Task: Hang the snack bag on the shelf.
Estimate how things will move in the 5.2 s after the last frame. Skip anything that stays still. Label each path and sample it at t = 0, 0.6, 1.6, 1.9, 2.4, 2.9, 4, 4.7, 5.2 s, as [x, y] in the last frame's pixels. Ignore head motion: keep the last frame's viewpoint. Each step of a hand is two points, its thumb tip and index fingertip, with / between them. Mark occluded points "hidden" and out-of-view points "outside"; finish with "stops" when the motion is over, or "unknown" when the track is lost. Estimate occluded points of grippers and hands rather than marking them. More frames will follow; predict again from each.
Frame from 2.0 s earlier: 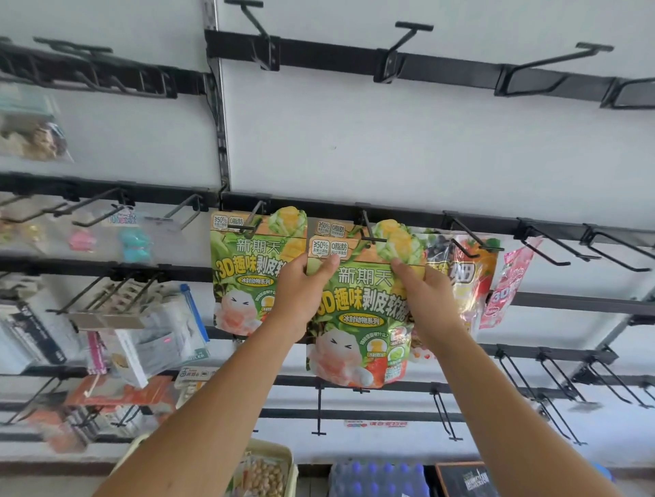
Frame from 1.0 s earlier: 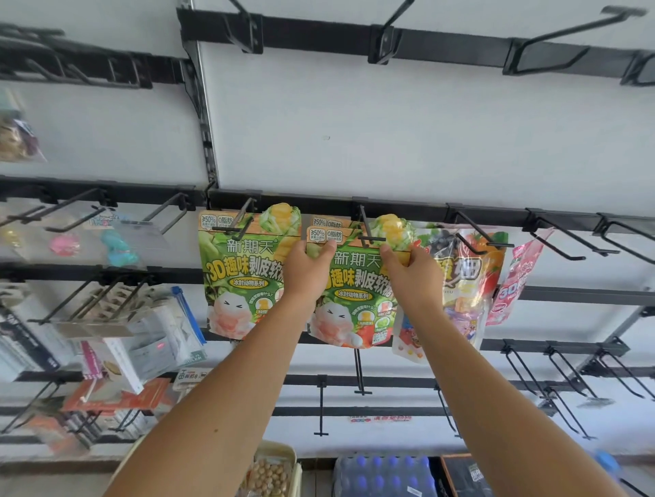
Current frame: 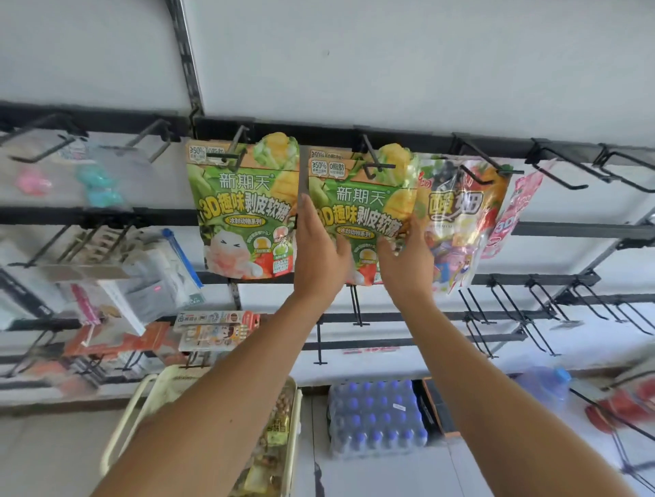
clear bag of brown nuts with maroon label: hidden [165, 435] [165, 435] [165, 435] [158, 440] [148, 453] outside outside outside
left hand: [338, 233]/[300, 194] [296, 380]/[278, 337] outside outside/[91, 475] [109, 490]/[103, 466] [78, 491]/[69, 468] [394, 431]/[387, 444] outside outside
right hand: [385, 237]/[409, 213] [335, 362]/[351, 327] outside/[158, 488] outside/[161, 473] [138, 444]/[171, 432] [133, 456]/[151, 447] [423, 461]/[403, 462] outside outside

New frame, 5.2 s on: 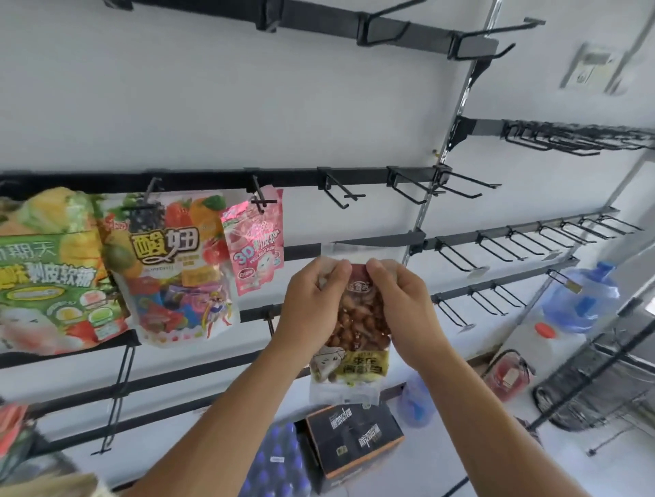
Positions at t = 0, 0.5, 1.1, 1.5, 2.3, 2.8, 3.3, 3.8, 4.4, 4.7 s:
clear bag of brown nuts with maroon label: [354, 323] [345, 271] [340, 258] [338, 258] [333, 260] [317, 234] [319, 232] stops
left hand: [347, 259]/[353, 269] [341, 214]/[348, 219] [336, 204]/[339, 216] [332, 203]/[337, 211] [327, 204]/[332, 208] [318, 181]/[318, 203] [319, 204]/[302, 200] [301, 308]/[287, 289] outside outside
right hand: [370, 260]/[356, 276] [356, 215]/[351, 228] [352, 202]/[354, 219] [348, 202]/[372, 216] [344, 204]/[351, 216] [329, 183]/[326, 199] [336, 204]/[343, 192] [320, 300]/[326, 273] outside outside

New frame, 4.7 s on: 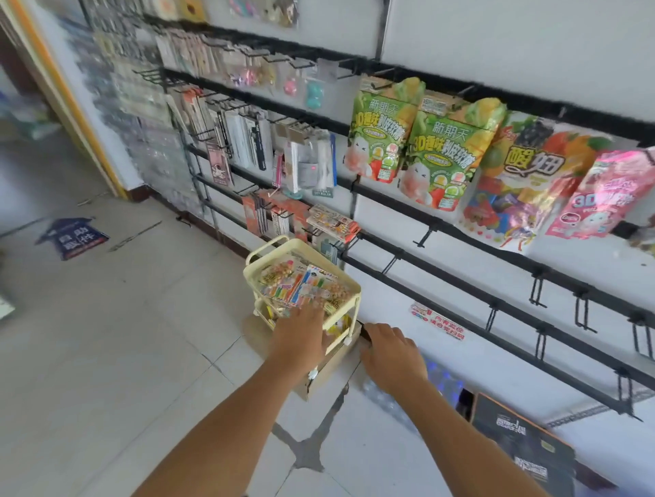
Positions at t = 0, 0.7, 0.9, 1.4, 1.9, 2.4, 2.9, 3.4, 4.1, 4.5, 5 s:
clear bag of mixed nuts with pink label: [274, 275] [274, 275] [274, 275] [274, 275] [276, 274] [273, 276] [272, 270] [273, 272] [332, 300] [453, 287] [567, 306]
left hand: [323, 326]/[320, 305] [227, 304]/[229, 294] [238, 298]/[240, 291] [245, 281]/[245, 281] [246, 269]/[246, 266] [242, 269]/[243, 266] [242, 273]/[243, 269] [246, 260]/[248, 259] [322, 268]/[333, 270] [463, 248]/[469, 252] [585, 271]/[595, 265]
right hand: [366, 342]/[365, 324] [268, 324]/[275, 315] [269, 314]/[277, 307] [270, 288]/[281, 288] [270, 267]/[287, 269] [271, 266]/[281, 270] [270, 263]/[278, 262] [268, 264]/[275, 261] [333, 270]/[339, 275] [468, 242]/[474, 254] [614, 262]/[602, 272]

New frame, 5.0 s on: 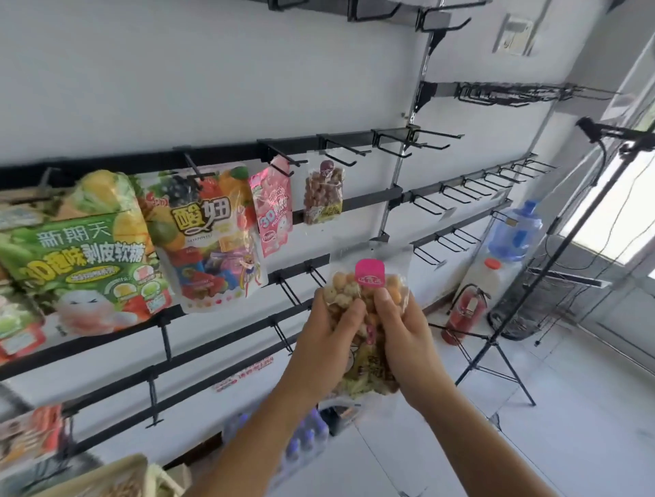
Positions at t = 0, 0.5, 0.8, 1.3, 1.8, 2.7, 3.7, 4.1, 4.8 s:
clear bag of mixed nuts with pink label: [365, 326] [454, 260] [460, 241] [410, 212] [374, 205] [372, 201] [368, 203] [363, 206] [343, 193]
left hand: [361, 299]/[359, 287] [431, 230]/[426, 231] [438, 208]/[431, 222] [387, 184]/[388, 197] [350, 175]/[357, 187] [349, 171]/[357, 178] [344, 173]/[350, 182] [340, 175]/[346, 184] [326, 167]/[328, 181]
right hand: [378, 287]/[364, 287] [440, 234]/[428, 236] [450, 211]/[437, 222] [410, 176]/[395, 200] [376, 169]/[363, 193] [372, 168]/[357, 187] [369, 165]/[355, 188] [365, 169]/[351, 190] [345, 167]/[341, 182]

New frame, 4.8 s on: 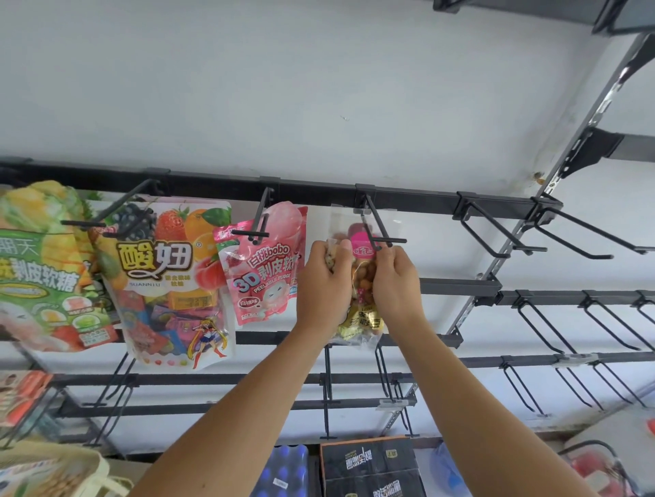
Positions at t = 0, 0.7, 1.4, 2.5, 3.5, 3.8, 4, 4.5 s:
clear bag of mixed nuts with pink label: [361, 284] [354, 268] stops
left hand: [346, 239]/[346, 258] [349, 266]/[323, 243] [332, 333]/[306, 297] outside outside outside outside outside
right hand: [383, 244]/[370, 264] [383, 242]/[380, 258] [375, 335]/[386, 305] outside outside outside outside outside

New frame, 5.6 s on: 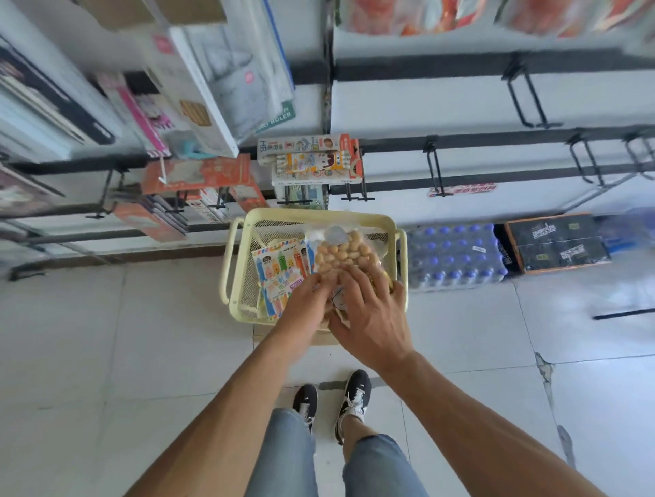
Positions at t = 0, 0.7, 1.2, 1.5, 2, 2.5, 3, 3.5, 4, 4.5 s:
clear bag of tan nuts with white label: [346, 268] [457, 295] outside outside outside outside outside outside outside outside
left hand: [339, 267]/[345, 270] [438, 281]/[458, 289] outside unknown
right hand: [335, 309]/[345, 274] [521, 306]/[531, 279] outside unknown

